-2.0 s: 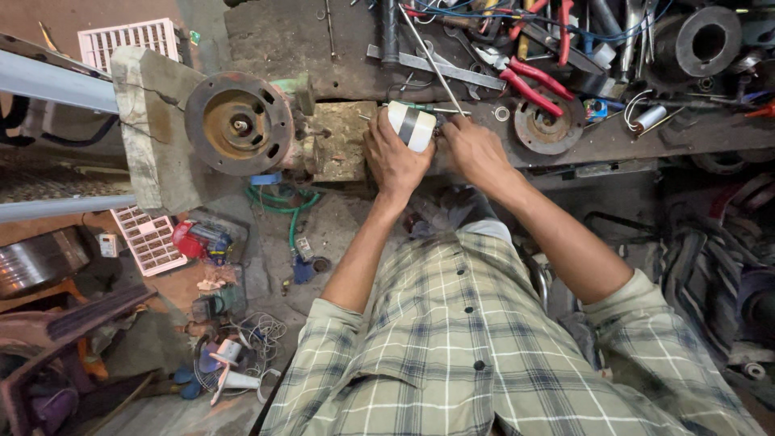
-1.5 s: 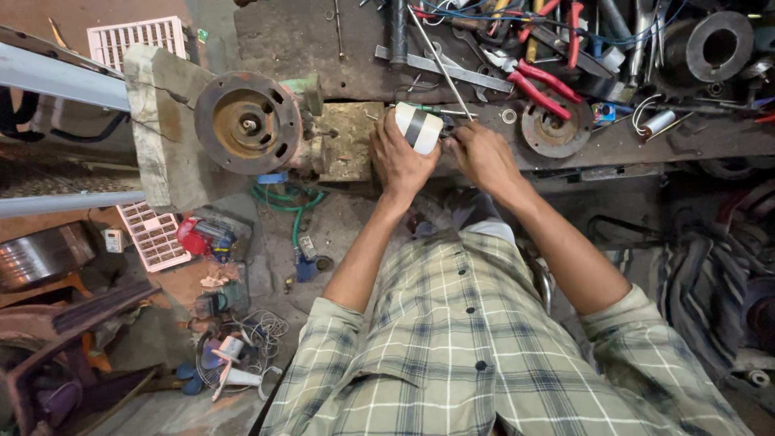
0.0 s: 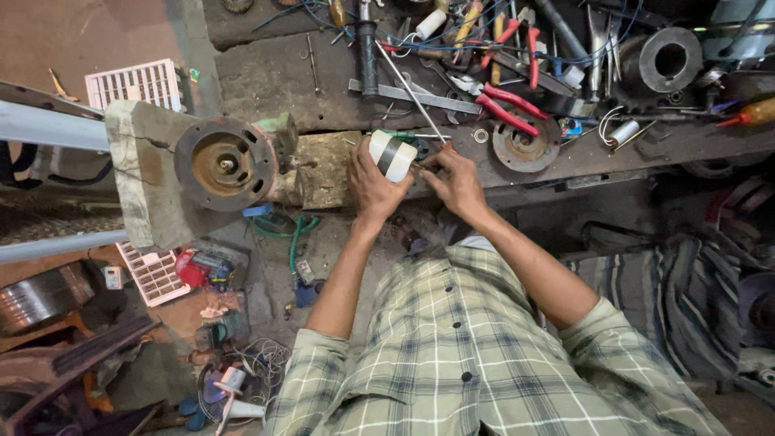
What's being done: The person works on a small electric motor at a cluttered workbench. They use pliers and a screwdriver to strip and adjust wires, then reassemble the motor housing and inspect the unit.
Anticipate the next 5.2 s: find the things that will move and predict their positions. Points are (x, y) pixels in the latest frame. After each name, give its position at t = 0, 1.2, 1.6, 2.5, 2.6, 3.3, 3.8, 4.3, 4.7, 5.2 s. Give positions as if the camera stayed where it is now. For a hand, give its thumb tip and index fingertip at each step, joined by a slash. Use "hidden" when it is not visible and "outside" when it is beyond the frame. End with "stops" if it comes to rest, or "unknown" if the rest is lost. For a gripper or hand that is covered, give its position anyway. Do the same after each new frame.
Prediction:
left hand: (408, 169)/(369, 137) (400, 181)/(366, 135) (401, 181)/(363, 132) (415, 181)/(359, 137) (413, 182)/(357, 135) (422, 175)/(364, 145) (368, 148)/(371, 144) (368, 139)/(368, 147) stops
right hand: (423, 173)/(426, 163) (415, 186)/(406, 163) (417, 187)/(400, 163) (418, 178)/(418, 176) (418, 175)/(419, 175) (424, 166)/(426, 170) (425, 167)/(426, 169) (425, 169)/(424, 163) stops

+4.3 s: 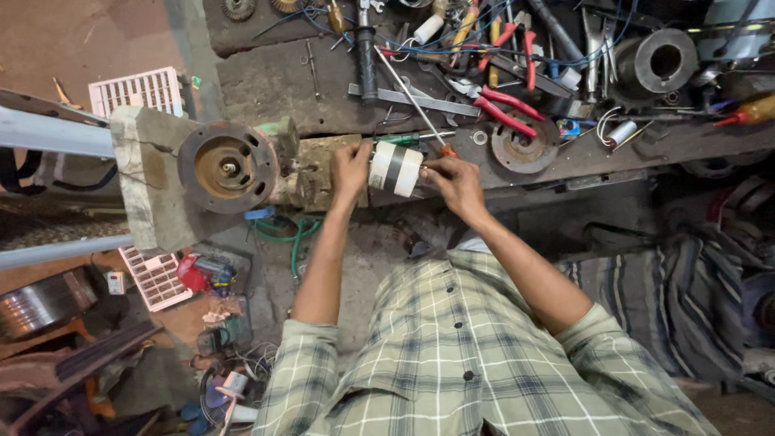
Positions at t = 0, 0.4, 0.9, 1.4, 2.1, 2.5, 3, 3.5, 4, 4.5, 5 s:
long thin metal bolt: hidden hidden hidden hidden (366, 150) (359, 139) (369, 134) (382, 148) (395, 159) (396, 165) (404, 170)
left hand: (368, 142)/(368, 151) (370, 145)/(372, 159) (370, 140)/(372, 153) (369, 145)/(375, 155) (338, 146)/(336, 142) (335, 125)/(348, 127) (356, 131)/(358, 129) (369, 148)/(374, 145) (379, 157)/(381, 159) (381, 163)/(384, 166) (395, 175)/(398, 167)
right hand: (425, 172)/(424, 166) (425, 166)/(424, 163) (426, 170)/(425, 161) (429, 168)/(428, 162) (385, 156)/(384, 145) (390, 153)/(389, 143) (411, 144)/(409, 134) (416, 149)/(413, 148) (421, 159)/(424, 154) (421, 174)/(423, 160) (436, 156)/(442, 163)

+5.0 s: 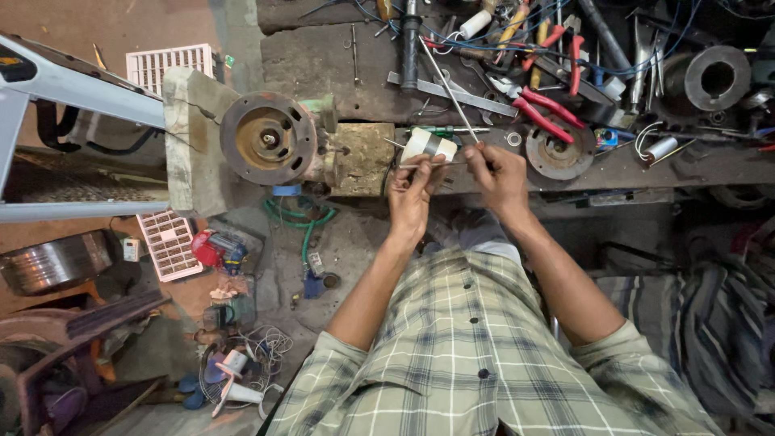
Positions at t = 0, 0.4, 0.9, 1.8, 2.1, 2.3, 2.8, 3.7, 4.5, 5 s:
long thin metal bolt: (434, 163) (442, 204) (447, 163) (407, 83) (401, 70) (388, 82) (365, 102) (389, 88) (390, 106) (398, 104)
left hand: (425, 167)/(428, 160) (444, 207)/(454, 194) (454, 180)/(435, 177) (419, 138)/(406, 137) (415, 135)/(415, 127) (407, 135)/(401, 136) (396, 143)/(389, 145) (398, 142)/(396, 133) (397, 153)/(396, 146) (403, 145)/(408, 143)
right hand: (468, 152)/(473, 161) (462, 178)/(460, 170) (447, 153)/(452, 147) (410, 110)/(411, 104) (402, 103)/(403, 98) (395, 116)/(407, 106) (375, 27)/(365, 26) (417, 115)/(405, 105) (409, 125)/(413, 119) (416, 118)/(427, 110)

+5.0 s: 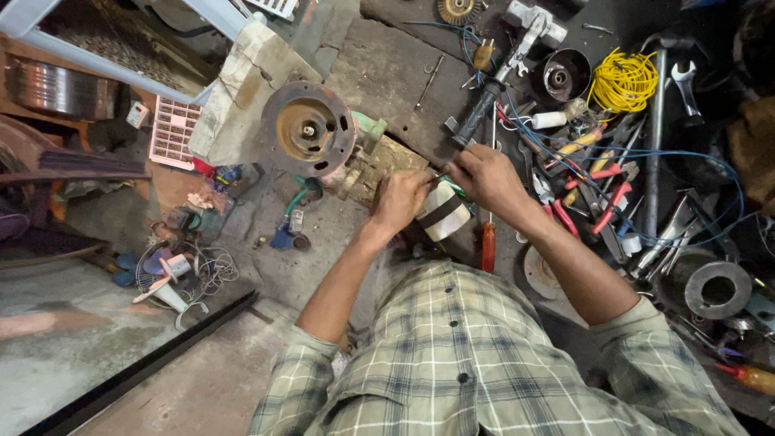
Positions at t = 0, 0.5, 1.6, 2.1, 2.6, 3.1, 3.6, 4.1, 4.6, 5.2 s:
long thin metal bolt: (436, 178) (441, 171) (424, 86) (388, 84) stops
long thin metal bolt: (429, 82) (429, 82) (429, 82) (429, 82) (429, 82) (441, 101) (433, 127) (428, 127) (437, 128) (432, 133)
left hand: (426, 182)/(432, 183) (430, 183)/(432, 174) (437, 198)/(425, 174) (422, 186)/(417, 170) (429, 90)/(423, 79) (444, 116)/(442, 105) (443, 132)/(442, 129) (437, 133)/(438, 130) (448, 132)/(446, 127) (443, 136)/(442, 140)
right hand: (450, 169)/(464, 168) (455, 170)/(460, 162) (418, 89)/(428, 83) unknown

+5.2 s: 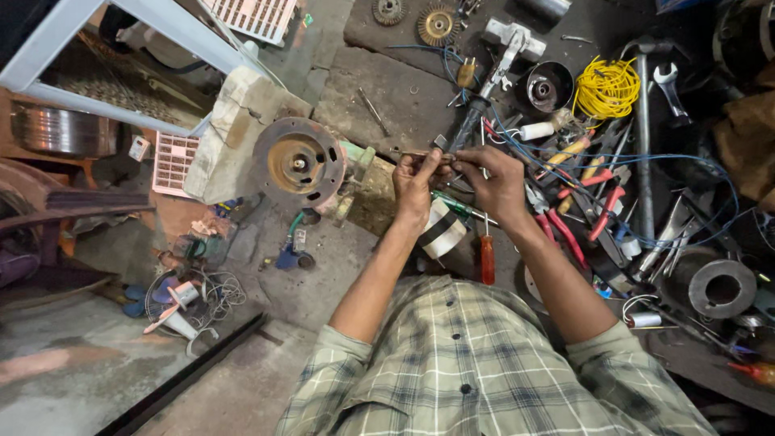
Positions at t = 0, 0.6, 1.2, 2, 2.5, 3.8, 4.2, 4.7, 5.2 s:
red-handled combination pliers: (551, 223) (551, 223) (551, 223) (551, 223) (551, 223) (549, 215) (497, 288) (479, 295) (470, 296)
long thin metal bolt: (421, 154) (427, 154) (420, 147) (417, 93) stops
left hand: (434, 153)/(434, 157) (442, 159)/(441, 152) (430, 150)/(424, 131) (441, 253)/(408, 209) (435, 251)/(410, 212) (439, 258)/(433, 204) stops
right hand: (459, 164)/(460, 153) (465, 150)/(464, 176) (454, 150)/(450, 166) (464, 178)/(470, 177) (447, 254)/(452, 249) (544, 234)/(561, 232) (494, 308)/(502, 310) (481, 315)/(479, 311) (487, 311)/(477, 312)

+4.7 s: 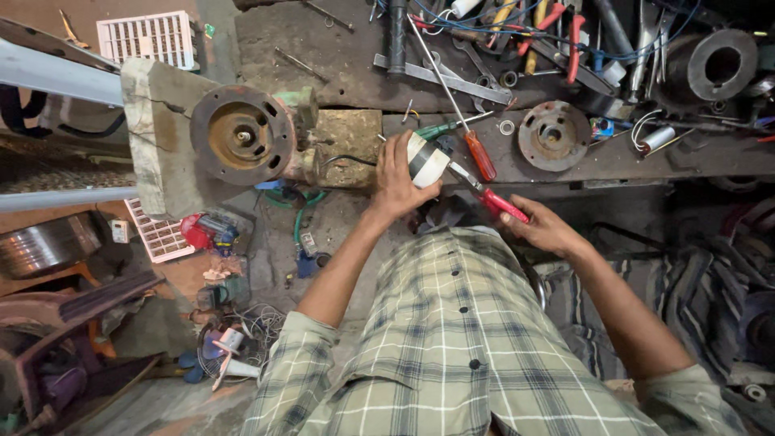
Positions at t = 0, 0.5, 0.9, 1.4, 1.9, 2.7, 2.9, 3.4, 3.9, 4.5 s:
small white motor with black band: (425, 160) (426, 159) (428, 150) (433, 143) (434, 141) (434, 139) (425, 149) (426, 143) stops
red-handled combination pliers: (489, 197) (481, 203) (479, 202) (487, 193) (493, 185) (497, 175) (544, 151) (559, 114) stops
left hand: (436, 183)/(407, 131) (436, 182)/(408, 130) (432, 185)/(407, 126) (437, 170)/(411, 114) (440, 167)/(414, 115) (440, 164)/(411, 112) (433, 170)/(404, 118) (438, 161)/(407, 114) stops
right hand: (500, 217)/(497, 215) (504, 210)/(496, 217) (486, 228)/(498, 218) (493, 215)/(498, 218) (498, 216)/(505, 208) (508, 209)/(524, 198) (538, 186)/(559, 177) (458, 156)/(461, 154) (455, 150)/(459, 141) (453, 153)/(461, 142)

